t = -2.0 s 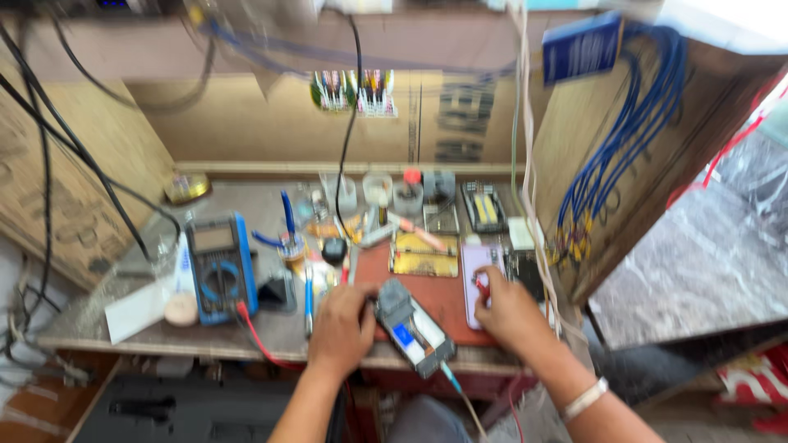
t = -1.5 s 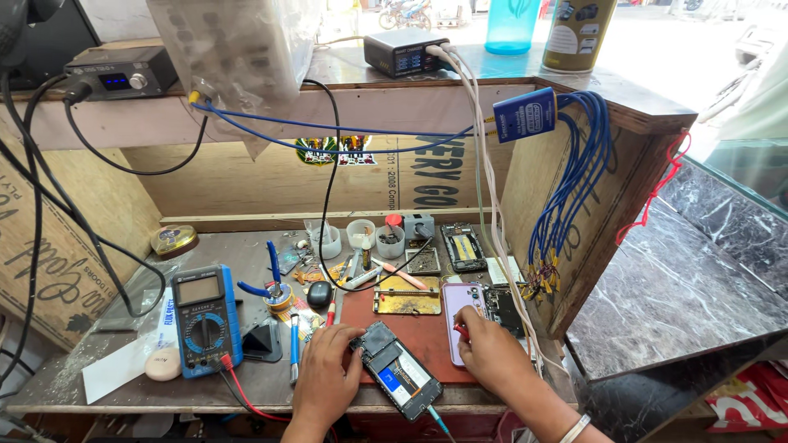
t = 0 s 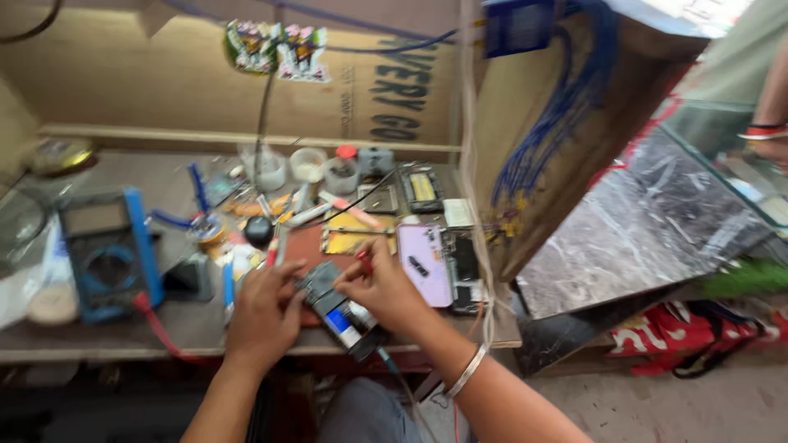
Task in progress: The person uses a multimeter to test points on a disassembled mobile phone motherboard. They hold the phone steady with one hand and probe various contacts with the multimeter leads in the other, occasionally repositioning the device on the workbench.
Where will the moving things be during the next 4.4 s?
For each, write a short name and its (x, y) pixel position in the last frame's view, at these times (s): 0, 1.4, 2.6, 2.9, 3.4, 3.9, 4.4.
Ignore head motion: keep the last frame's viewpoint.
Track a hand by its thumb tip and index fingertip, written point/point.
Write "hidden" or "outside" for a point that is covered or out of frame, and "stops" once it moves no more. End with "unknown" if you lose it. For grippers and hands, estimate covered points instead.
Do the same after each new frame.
red-handled probe tool: (364, 262) (321, 278) stops
opened black phone with blue and white battery: (341, 310) (324, 324) stops
left hand: (300, 295)/(300, 265) (283, 305)/(280, 256) (290, 303)/(285, 276) stops
right hand: (338, 287)/(359, 260) (308, 294)/(318, 275) (321, 264)/(330, 237) stops

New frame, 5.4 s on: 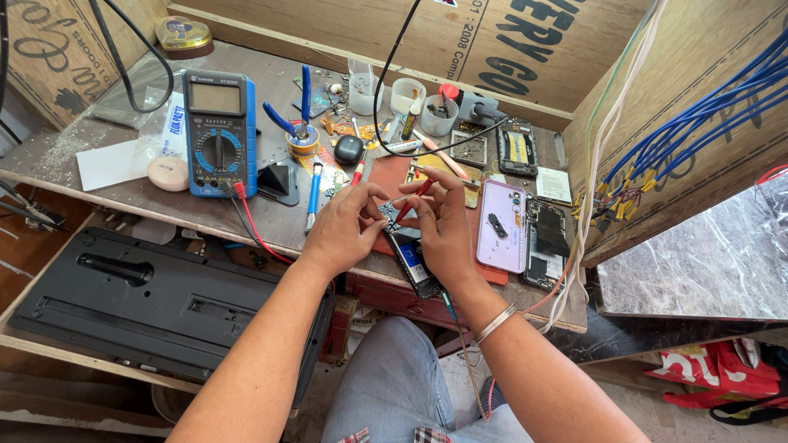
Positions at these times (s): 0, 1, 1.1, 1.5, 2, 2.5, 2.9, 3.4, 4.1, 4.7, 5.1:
red-handled probe tool: (411, 202) (397, 203) (397, 206) (396, 201) (392, 209) (386, 213) (399, 212) (440, 201) (534, 242) (514, 210) (463, 182)
opened black phone with blue and white battery: (411, 252) (413, 254) (411, 255) (408, 254) (406, 257) (404, 255) (411, 257) (414, 247) (424, 242) stops
left hand: (383, 223)/(385, 200) (381, 224)/(379, 203) (381, 224)/(378, 208) (374, 225)/(372, 216) (372, 227)/(370, 218) (370, 228)/(368, 216) (362, 221)/(369, 206) (360, 213)/(370, 185) (374, 212)/(383, 204) stops
right hand: (412, 201)/(424, 172) (395, 182)/(404, 167) (395, 183)/(408, 175) (396, 186)/(409, 179) (390, 185)/(405, 185) (390, 190)/(399, 183) (399, 193)/(414, 184) (435, 204)/(460, 167) (528, 250)/(559, 221) (512, 217)/(549, 186) (464, 181)/(487, 153)

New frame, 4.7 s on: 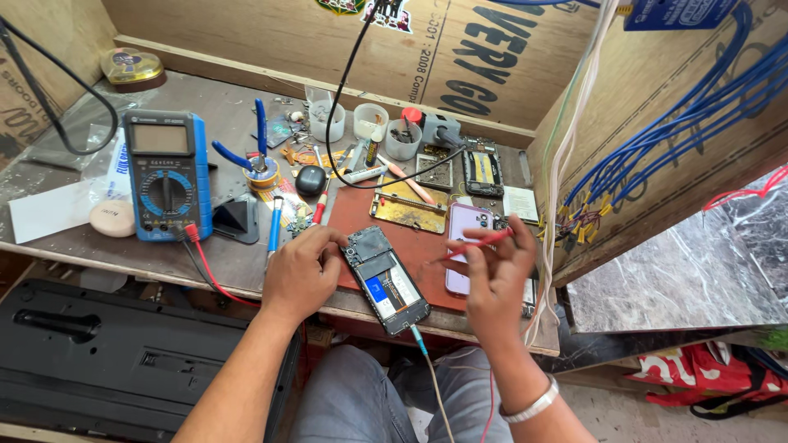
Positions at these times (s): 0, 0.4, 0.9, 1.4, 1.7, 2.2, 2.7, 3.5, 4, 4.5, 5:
red-handled probe tool: (474, 245) (424, 214) (411, 204) (414, 203) (411, 202) (413, 199) (414, 199) (414, 199) (414, 199) (412, 193) (383, 204)
right hand: (472, 252)/(506, 219) (425, 214)/(447, 183) (413, 199)/(433, 177) (415, 198)/(435, 178) (414, 197)/(434, 175) (413, 197)/(435, 174) (413, 198)/(435, 173) (412, 198)/(434, 173) (412, 197)/(435, 173) (406, 197)/(428, 166) (380, 191)/(388, 177)

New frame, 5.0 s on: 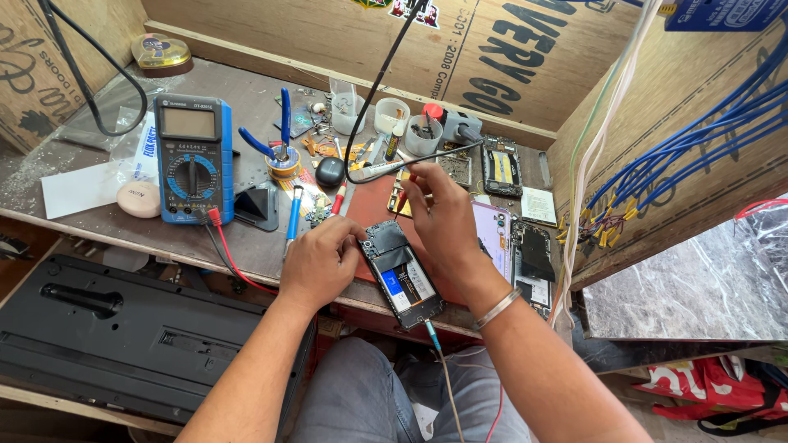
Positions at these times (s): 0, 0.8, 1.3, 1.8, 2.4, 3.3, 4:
red-handled probe tool: (406, 197) (396, 196) (399, 193) (404, 195) (402, 194) (527, 266) (523, 264)
right hand: (404, 184)/(412, 171) (392, 178)/(400, 165) (398, 175)/(410, 168) (400, 174)/(411, 170) (399, 178)/(405, 167) (524, 273)/(552, 250) (518, 269)/(545, 245)

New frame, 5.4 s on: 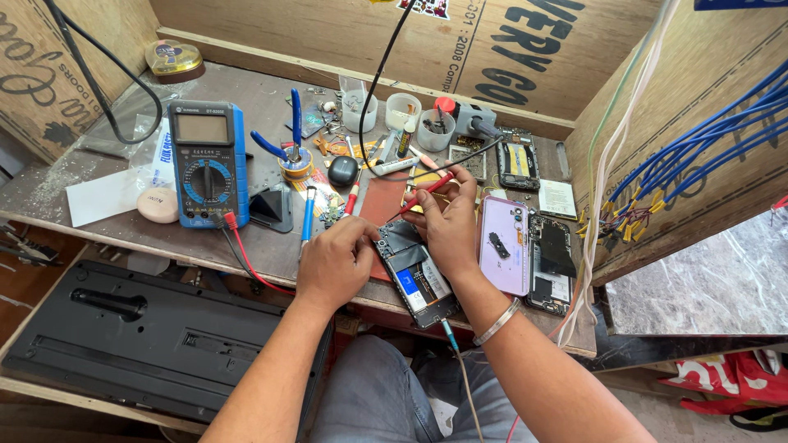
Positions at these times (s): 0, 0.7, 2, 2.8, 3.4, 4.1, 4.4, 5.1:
red-handled probe tool: (422, 196) (421, 196) (417, 196) (392, 206) (391, 203) (390, 198) (387, 198) (552, 263)
right hand: (422, 193)/(444, 166) (421, 193)/(441, 168) (413, 198)/(428, 163) (384, 189)/(394, 183) (384, 181)/(395, 173) (385, 179)/(391, 170) (386, 184)/(389, 169) (532, 267)/(591, 241)

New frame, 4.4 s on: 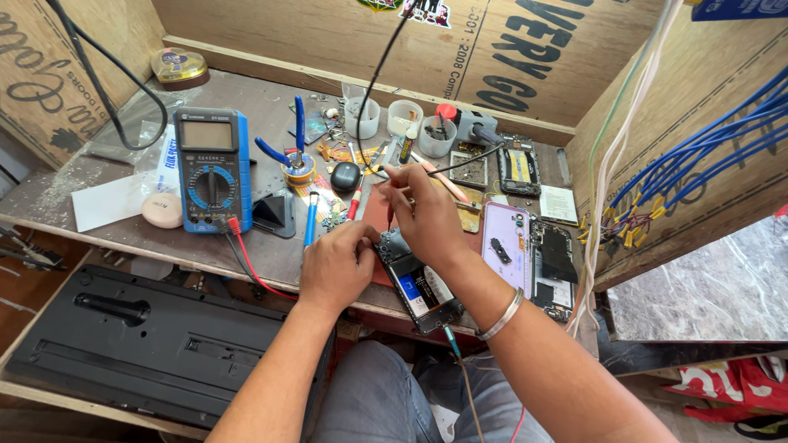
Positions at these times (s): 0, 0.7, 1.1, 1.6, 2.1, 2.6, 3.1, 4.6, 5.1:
red-handled probe tool: (390, 204) (554, 269) (576, 273) (563, 271) (563, 271) (564, 273) (519, 251) (435, 226) (434, 222)
right hand: (389, 190)/(392, 175) (534, 273)/(592, 247) (560, 279)/(606, 263) (549, 275)/(590, 256) (548, 274)/(589, 255) (549, 277)/(594, 258) (503, 258)/(550, 234) (430, 217)/(438, 201) (432, 208)/(440, 196)

